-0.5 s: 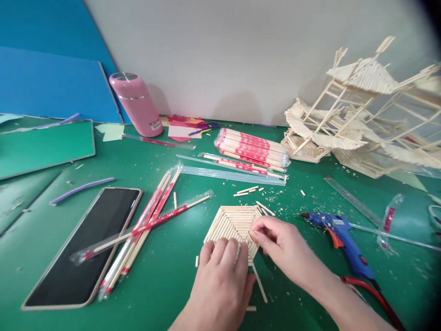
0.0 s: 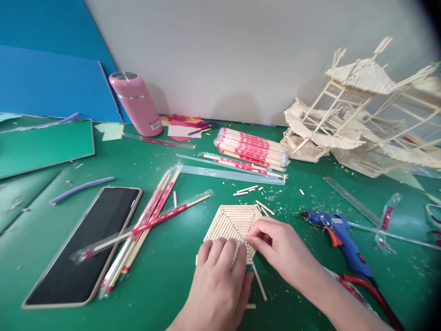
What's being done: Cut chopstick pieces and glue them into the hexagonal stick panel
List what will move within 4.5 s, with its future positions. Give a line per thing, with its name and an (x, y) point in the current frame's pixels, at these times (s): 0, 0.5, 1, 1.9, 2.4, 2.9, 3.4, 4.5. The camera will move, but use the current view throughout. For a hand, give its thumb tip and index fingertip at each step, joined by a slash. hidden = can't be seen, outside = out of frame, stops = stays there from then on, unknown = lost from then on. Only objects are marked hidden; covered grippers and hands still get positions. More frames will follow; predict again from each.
left hand: (245, 269)/(250, 254) (251, 271)/(251, 247) (256, 272)/(254, 250) (244, 269)/(246, 268) (250, 269)/(249, 271) (273, 312)/(273, 330) (262, 302)/(266, 315) (239, 266)/(246, 258)
right hand: (252, 237)/(253, 247) (269, 232)/(268, 238) (294, 263)/(288, 260) (260, 255)/(242, 243) (275, 258)/(262, 237) (286, 328)/(279, 311) (294, 299)/(291, 298) (251, 237)/(258, 245)

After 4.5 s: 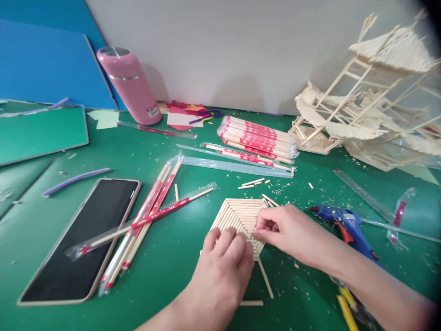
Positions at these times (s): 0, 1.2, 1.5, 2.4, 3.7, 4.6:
short cut chopstick piece: (252, 303) (252, 303) (252, 303) (252, 303) (251, 301) (250, 264)
left hand: (245, 262)/(253, 253) (247, 261)/(250, 261) (245, 261)/(254, 250) (250, 255)/(256, 249) (232, 253)/(235, 244) (240, 274)/(239, 277)
right hand: (258, 232)/(265, 241) (261, 232)/(271, 241) (258, 229)/(265, 237) (258, 231)/(267, 239) (278, 308)/(267, 303) (268, 274)/(260, 275)

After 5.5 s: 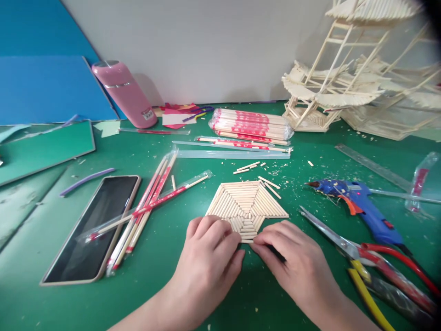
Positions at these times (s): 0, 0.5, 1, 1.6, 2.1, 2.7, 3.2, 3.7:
short cut chopstick piece: (247, 242) (247, 242) (249, 241) (249, 240) (249, 242) (256, 258) (296, 293) (269, 266)
left hand: (240, 245)/(245, 245) (239, 243)/(244, 246) (239, 246)/(240, 252) (238, 243)/(241, 249) (240, 247)/(246, 240) (265, 270)/(264, 275) (311, 300)/(297, 305) (275, 272)/(273, 277)
right hand: (258, 243)/(256, 247) (257, 242)/(257, 249) (257, 246)/(262, 248) (265, 246)/(261, 243) (260, 244)/(260, 250) (376, 295)/(373, 281) (389, 299)/(377, 263) unknown

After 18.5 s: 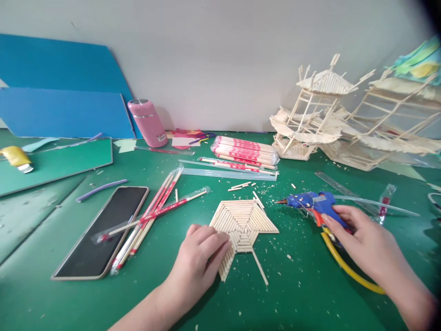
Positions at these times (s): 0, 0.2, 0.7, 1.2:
short cut chopstick piece: hidden hidden (243, 277) (247, 258)
left hand: (226, 243)/(232, 244) (232, 256)/(240, 254) (244, 283)/(254, 265) (231, 257)/(238, 257)
right hand: (327, 218)/(332, 214) (323, 213)/(327, 207) (254, 276)/(245, 277) (261, 260)/(255, 261)

